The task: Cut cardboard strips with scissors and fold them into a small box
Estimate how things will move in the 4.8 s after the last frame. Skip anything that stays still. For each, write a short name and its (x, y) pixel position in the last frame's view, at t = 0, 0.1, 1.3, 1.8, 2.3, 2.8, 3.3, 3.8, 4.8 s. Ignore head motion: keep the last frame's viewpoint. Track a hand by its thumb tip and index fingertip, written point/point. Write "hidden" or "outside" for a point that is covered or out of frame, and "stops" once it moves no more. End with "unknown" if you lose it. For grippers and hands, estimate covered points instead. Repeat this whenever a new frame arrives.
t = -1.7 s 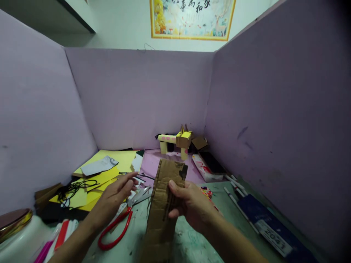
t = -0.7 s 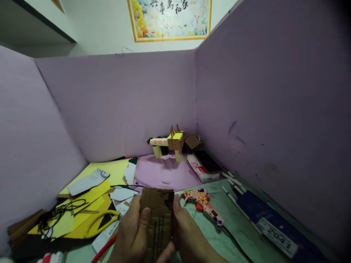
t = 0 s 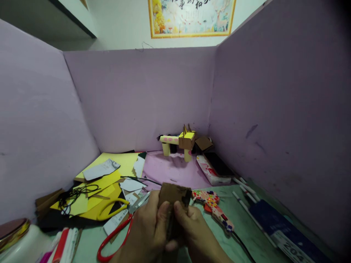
printed brown cardboard strip: (171, 216) (170, 217) (165, 229) (168, 221) (170, 217) (177, 201) (182, 197) (181, 199) (168, 217)
scissors with red and yellow handles: (127, 212) (127, 212) (127, 215) (126, 214) (97, 206) (105, 225) (140, 238) (134, 232) (112, 221)
left hand: (167, 200)/(170, 202) (166, 196)/(172, 199) (113, 233)/(122, 217) (124, 222)/(123, 231) (92, 206)/(102, 204) (113, 228)/(121, 207) (133, 252)/(145, 221) (129, 242)/(141, 217) (167, 217)/(167, 217)
right hand: (171, 201)/(158, 209) (175, 194)/(161, 202) (178, 190)/(173, 192) (182, 188)/(178, 189) (185, 185)/(182, 185) (194, 185)/(191, 178) (198, 185)/(194, 176) (197, 184)/(194, 177) (178, 200)/(172, 198)

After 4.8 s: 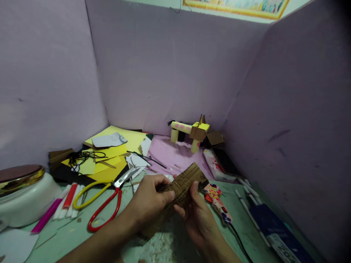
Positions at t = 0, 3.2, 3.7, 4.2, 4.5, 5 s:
printed brown cardboard strip: (175, 196) (172, 230) (171, 229) (174, 229) (180, 227) (181, 227)
black pen: hidden hidden (269, 207) (221, 215) (228, 223) (227, 226)
left hand: (175, 195)/(174, 195) (186, 212)/(172, 216) (185, 212)/(172, 216) (188, 216)/(177, 221) (186, 217)/(175, 221) (185, 219)/(175, 222)

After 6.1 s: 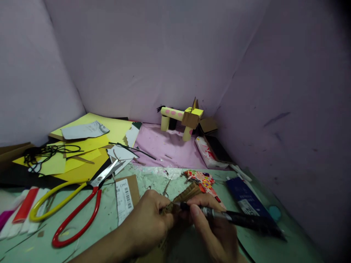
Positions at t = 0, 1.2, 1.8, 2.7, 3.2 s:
black pen: (230, 217) (246, 210) (241, 209) (236, 218) (232, 217)
right hand: (191, 208)/(187, 210) (208, 194)/(203, 197) (205, 195)/(200, 198) (197, 200)/(193, 202) (194, 202)/(190, 206)

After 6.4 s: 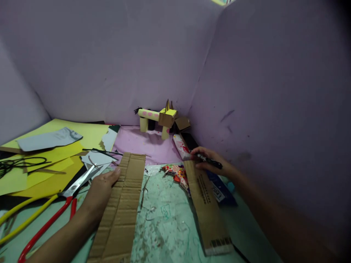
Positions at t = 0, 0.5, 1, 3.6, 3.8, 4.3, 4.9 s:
printed brown cardboard strip: (207, 207) (219, 201) (220, 205) stops
plain creased cardboard strip: (121, 210) (119, 207) (120, 211) (138, 221) (142, 218) (129, 262) (134, 179)
scissors with red and yellow handles: (66, 196) (66, 196) (66, 196) (80, 213) (83, 214) (77, 207) (71, 213)
black pen: (208, 161) (217, 171) hidden hidden hidden hidden hidden
left hand: (125, 168)/(129, 172) (122, 168)/(126, 170) (126, 167)/(131, 171) (87, 214)/(98, 202) (93, 219)/(95, 204) (101, 205)/(101, 194) (103, 206)/(102, 186)
right hand: (198, 165)/(193, 155) (213, 163)/(205, 161) unknown

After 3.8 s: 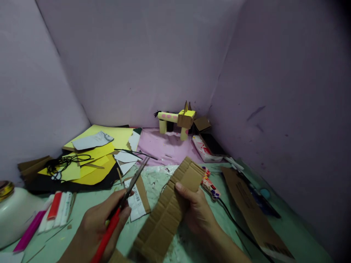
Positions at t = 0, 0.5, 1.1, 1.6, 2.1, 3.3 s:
plain creased cardboard strip: (169, 210) (162, 245) (160, 175) (157, 181) (168, 192) (150, 175)
scissors with red and yellow handles: (123, 199) (118, 193) (114, 198) (124, 197) (138, 205) (73, 178)
left hand: (130, 204)/(130, 193) (136, 193)/(134, 185) (136, 196)/(133, 179) (147, 200)/(136, 188) (153, 216)/(151, 199) (92, 175)/(87, 171)
right hand: (176, 185)/(176, 177) (152, 246)/(139, 218) (153, 207)/(152, 187) (165, 189)/(161, 198) (161, 222)/(155, 185) (182, 188)/(175, 180)

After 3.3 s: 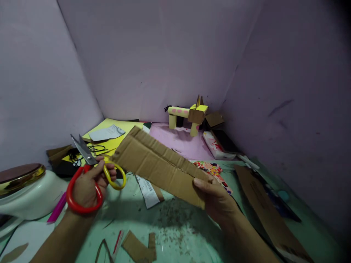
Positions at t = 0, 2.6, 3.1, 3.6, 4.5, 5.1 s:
plain creased cardboard strip: (162, 167) (198, 179) (202, 179) (203, 181) (207, 184) (209, 184)
scissors with red and yellow handles: (93, 165) hidden (154, 202) (163, 191) (172, 186) (175, 188)
right hand: (194, 181)/(187, 173) (205, 172)/(205, 161) (200, 176)/(201, 170) (200, 179)/(197, 167) (205, 181)/(203, 164) (203, 181)/(200, 167)

